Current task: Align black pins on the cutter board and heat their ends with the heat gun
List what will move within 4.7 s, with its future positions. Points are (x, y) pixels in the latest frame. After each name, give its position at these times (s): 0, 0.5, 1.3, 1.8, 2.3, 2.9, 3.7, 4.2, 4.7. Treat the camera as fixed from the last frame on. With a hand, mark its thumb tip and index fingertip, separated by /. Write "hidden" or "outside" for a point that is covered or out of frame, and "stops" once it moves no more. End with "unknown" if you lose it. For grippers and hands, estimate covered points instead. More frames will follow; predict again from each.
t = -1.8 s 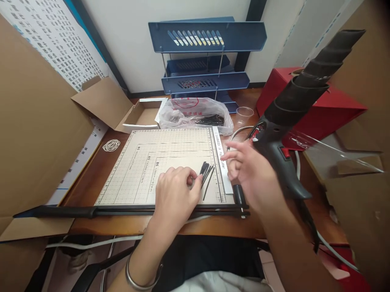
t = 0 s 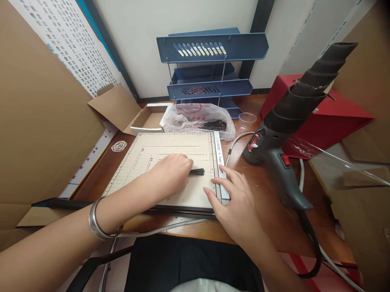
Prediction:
bundle of black pins: (196, 172) (193, 175) (198, 180) (199, 180) (199, 172) (174, 142) (159, 131) (153, 127) (153, 127)
left hand: (179, 172)/(184, 176) (182, 179)/(183, 182) (193, 179)/(190, 188) (194, 179)/(192, 185) (185, 177)/(186, 182) (162, 145)/(165, 147) (189, 117)/(185, 122) (209, 129)/(209, 128) (211, 126)/(216, 127)
right hand: (208, 187)/(210, 183) (209, 187)/(211, 183) (206, 181)/(208, 181) (203, 182)/(208, 187) (218, 182)/(217, 184) (223, 187)/(223, 185) stops

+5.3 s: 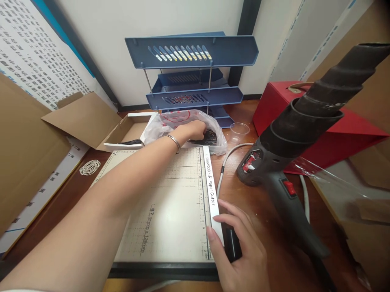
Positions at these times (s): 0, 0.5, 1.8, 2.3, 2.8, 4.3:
bundle of black pins: hidden (206, 133) (189, 205) (182, 217) (187, 214) (189, 215)
left hand: (200, 138)/(205, 136) (202, 135)/(203, 135) (168, 210)/(182, 211) (175, 222)/(187, 212) (177, 217)/(185, 206) (187, 201)/(192, 202)
right hand: (215, 228)/(217, 222) (214, 229)/(218, 223) (212, 228)/(213, 213) (199, 235)/(183, 225) (214, 271)/(204, 267) (216, 215)/(207, 216)

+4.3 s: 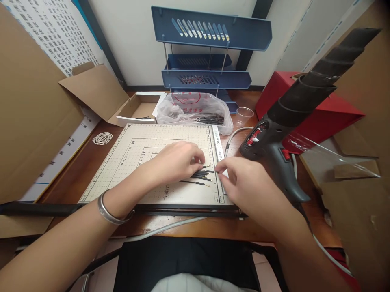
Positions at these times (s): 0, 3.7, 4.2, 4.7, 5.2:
left hand: (199, 165)/(202, 167) (201, 194)/(199, 173) (198, 198)/(199, 177) (201, 201)/(199, 177) (200, 203)/(199, 180)

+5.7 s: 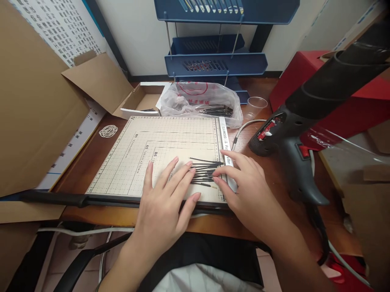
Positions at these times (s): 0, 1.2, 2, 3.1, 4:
left hand: (195, 192)/(197, 172) (196, 189)/(204, 188) (198, 196)/(205, 204) (186, 202)/(186, 180) (212, 206)/(205, 178)
right hand: (219, 176)/(214, 179) (213, 195)/(203, 193) (217, 197)/(215, 207) (213, 175)/(208, 178) (227, 175)/(222, 177)

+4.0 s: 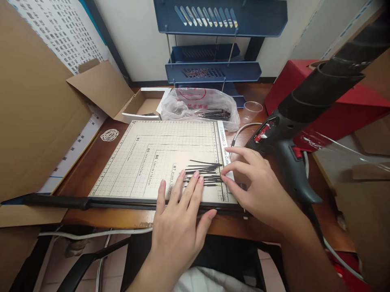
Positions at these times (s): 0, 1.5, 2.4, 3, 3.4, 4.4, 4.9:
bundle of black pins: (203, 174) (208, 172) (211, 172) (213, 171) (209, 169) (207, 165) (211, 168)
left hand: (212, 207)/(205, 179) (218, 198)/(207, 170) (219, 193)/(214, 168) (222, 187)/(218, 164) (217, 193)/(214, 170) (224, 176)/(223, 157) (219, 179)/(220, 160)
right hand: (225, 176)/(221, 178) (225, 182)/(221, 178) (226, 178)/(219, 167) (227, 176)/(220, 165) (223, 178)/(216, 164) (226, 178)/(226, 160) (226, 177)/(225, 161)

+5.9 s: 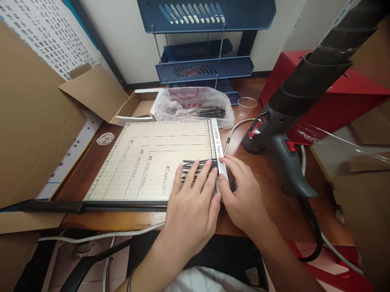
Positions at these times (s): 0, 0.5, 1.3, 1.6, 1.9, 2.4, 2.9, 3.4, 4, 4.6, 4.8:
single black pin: hidden hidden hidden hidden hidden (198, 159) (196, 183) (192, 151) (193, 156) stops
left hand: (217, 192)/(218, 170) (211, 192)/(212, 168) (198, 185)/(196, 163) (187, 163)/(187, 161) (184, 163)/(185, 167) (185, 159)/(186, 165) (184, 175)/(177, 189) (178, 170)/(179, 171) (181, 169)/(182, 175) (186, 174)/(184, 183) (186, 175)/(183, 187)
right hand: (223, 174)/(219, 159) (221, 175)/(218, 159) (217, 173)/(215, 155) (215, 164)/(213, 152) (220, 155)/(216, 151) (208, 159)/(205, 158) (213, 187)/(217, 199) (205, 153)/(203, 158) (207, 166)/(205, 168) (204, 175)/(205, 181) (206, 174)/(207, 181)

